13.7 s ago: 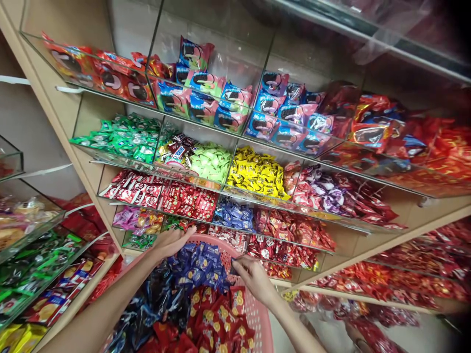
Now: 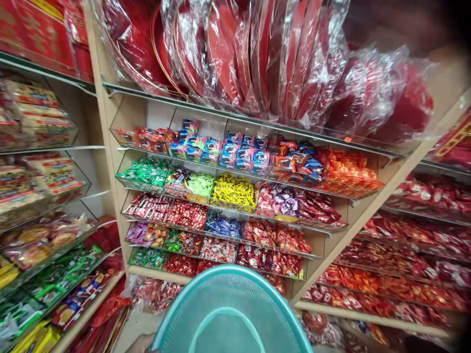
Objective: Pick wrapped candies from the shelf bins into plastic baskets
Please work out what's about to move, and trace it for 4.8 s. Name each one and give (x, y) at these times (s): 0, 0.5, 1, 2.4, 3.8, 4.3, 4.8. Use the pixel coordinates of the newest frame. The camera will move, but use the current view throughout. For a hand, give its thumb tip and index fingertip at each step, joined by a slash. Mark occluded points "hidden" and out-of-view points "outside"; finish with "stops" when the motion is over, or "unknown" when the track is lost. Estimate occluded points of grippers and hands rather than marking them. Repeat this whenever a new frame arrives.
teal plastic basket: hidden (219, 274) (226, 256) (226, 257) (221, 272) (223, 258) (221, 254)

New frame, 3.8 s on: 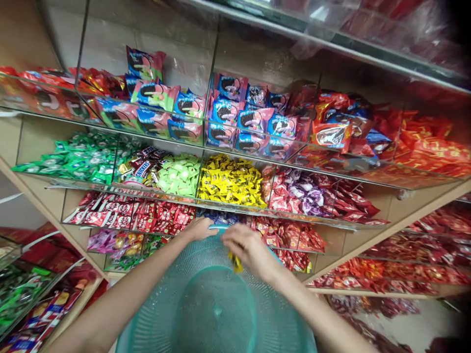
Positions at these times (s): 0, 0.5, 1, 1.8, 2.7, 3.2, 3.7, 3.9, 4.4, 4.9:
teal plastic basket: (217, 306) (218, 286) (216, 281) (217, 280) (222, 313) (221, 319) (218, 310) (213, 298) (215, 286) (217, 258)
first handful of yellow candies: (235, 261) hidden hidden hidden outside hidden hidden hidden hidden hidden
left hand: (218, 231)/(212, 233) (222, 223)/(214, 225) (219, 223)/(212, 225) (218, 223)/(212, 224) (221, 224)/(216, 221) (221, 225)/(213, 222) (220, 224)/(213, 223) (219, 223)/(212, 223) (218, 222)/(211, 222) (216, 221)/(210, 222)

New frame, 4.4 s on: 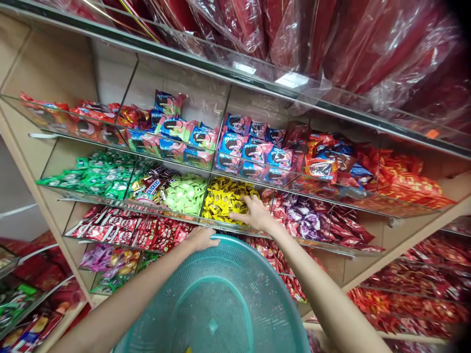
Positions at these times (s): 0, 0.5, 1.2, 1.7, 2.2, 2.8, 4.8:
teal plastic basket: (213, 312) (217, 280) (215, 273) (216, 276) (215, 286) (212, 290) (215, 287)
right hand: (233, 215)/(239, 201) (229, 206)/(234, 200) (211, 195)/(225, 189) (229, 186)/(232, 183) (240, 181)/(238, 177) (239, 189)/(235, 188) (233, 220)/(228, 205)

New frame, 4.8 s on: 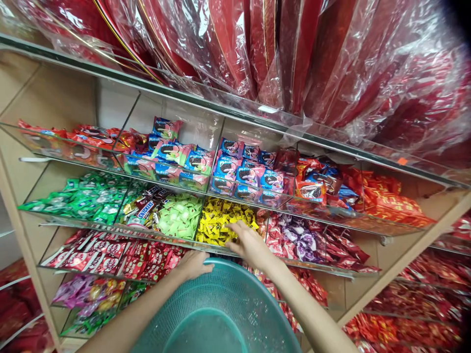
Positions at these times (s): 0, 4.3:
left hand: (213, 266)/(207, 266) outside

